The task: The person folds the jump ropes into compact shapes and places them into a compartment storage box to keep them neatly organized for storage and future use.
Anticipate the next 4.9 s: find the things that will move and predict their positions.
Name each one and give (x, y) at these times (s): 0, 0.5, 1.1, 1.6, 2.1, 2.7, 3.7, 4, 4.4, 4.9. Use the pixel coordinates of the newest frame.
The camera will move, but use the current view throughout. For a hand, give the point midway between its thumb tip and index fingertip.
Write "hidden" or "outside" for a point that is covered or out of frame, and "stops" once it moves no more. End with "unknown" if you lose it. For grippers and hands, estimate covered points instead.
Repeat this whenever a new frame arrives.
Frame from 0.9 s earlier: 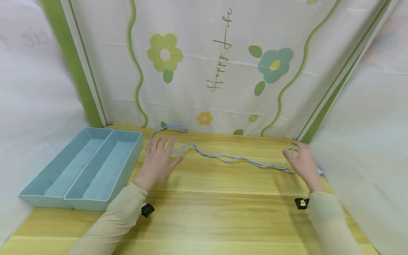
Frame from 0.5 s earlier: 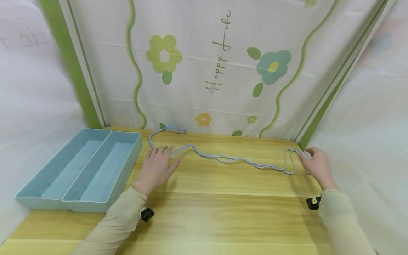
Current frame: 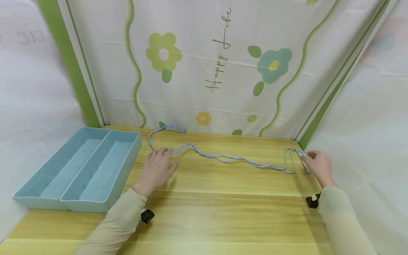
light blue jump rope: (231, 158) (230, 158) (230, 157) (229, 158) (228, 158) (228, 159) (225, 157) (225, 157) (223, 157) (221, 157)
left hand: (174, 157) (174, 159) (173, 160) (174, 160) (174, 160) (174, 161) (182, 166) (182, 166) (184, 166) (190, 165)
right hand: (307, 155) (311, 155) (312, 165) (310, 169) (302, 169) (298, 168) (288, 167) (284, 166) (280, 162) (268, 157)

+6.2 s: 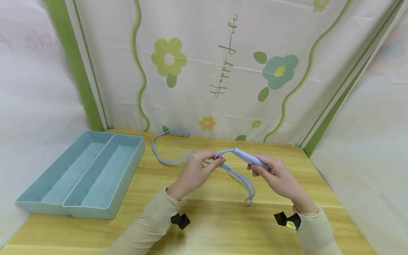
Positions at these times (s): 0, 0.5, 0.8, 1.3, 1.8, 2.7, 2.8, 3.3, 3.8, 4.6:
light blue jump rope: (228, 152) (224, 149) (223, 149) (223, 148) (222, 149) (235, 151) (235, 151) (236, 153) (238, 155) (241, 158)
left hand: (224, 163) (215, 153) (211, 150) (213, 151) (226, 163) (231, 173) (232, 172) (236, 169) (236, 172) (239, 177)
right hand: (251, 168) (246, 174) (242, 176) (236, 177) (243, 166) (257, 155) (252, 157) (236, 168) (232, 167) (231, 168)

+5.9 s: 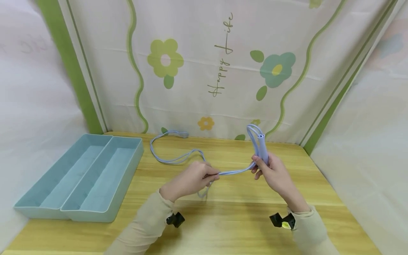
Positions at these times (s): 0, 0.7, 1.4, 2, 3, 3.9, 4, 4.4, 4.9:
light blue jump rope: (255, 153) (245, 158) (215, 176) (224, 176) (229, 160) stops
left hand: (220, 180) (203, 177) (210, 164) (218, 173) (228, 174) (225, 178) (226, 178) (224, 174) (225, 171)
right hand: (254, 159) (246, 171) (231, 188) (231, 183) (236, 174) (232, 172) stops

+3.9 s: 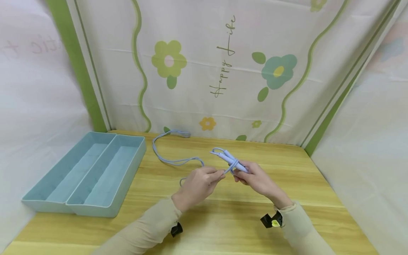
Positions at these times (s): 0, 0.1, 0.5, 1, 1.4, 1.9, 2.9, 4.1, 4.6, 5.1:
light blue jump rope: (229, 161) (229, 160) (229, 160) (231, 158) (231, 160) (232, 158) (232, 161) (221, 183) (226, 176) (227, 163)
left hand: (225, 177) (227, 177) (224, 173) (225, 171) (226, 174) (227, 175) (223, 181) (215, 173) (228, 175) (231, 171)
right hand: (232, 172) (231, 170) (230, 170) (230, 171) (228, 171) (231, 171) (236, 176) (232, 196) (230, 187) (229, 175)

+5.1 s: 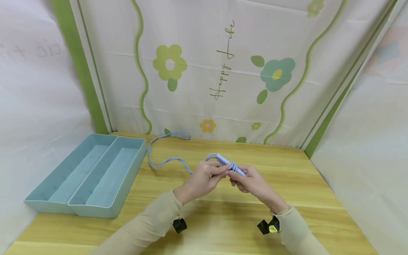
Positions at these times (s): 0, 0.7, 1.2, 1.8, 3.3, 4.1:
light blue jump rope: (226, 164) (225, 163) (228, 158) (228, 157) (220, 182) (217, 188)
left hand: (230, 172) (229, 178) (229, 175) (225, 175) (214, 182) (215, 182)
right hand: (228, 176) (229, 173) (233, 166) (234, 166) (231, 191) (222, 197)

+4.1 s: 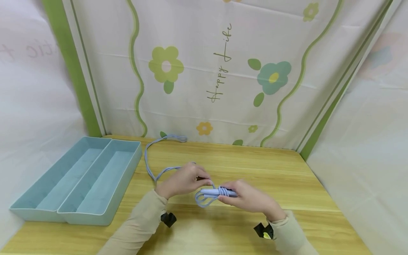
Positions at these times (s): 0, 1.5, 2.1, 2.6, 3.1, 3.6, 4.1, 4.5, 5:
light blue jump rope: (214, 192) (219, 175) (223, 167) (224, 165) (224, 166) stops
left hand: (212, 187) (211, 173) (218, 171) (224, 173) (226, 177) (226, 178) (225, 176) (225, 177) (226, 180)
right hand: (220, 202) (227, 186) (229, 174) (228, 170) (227, 171) (227, 171) (227, 171) (226, 172) (224, 174)

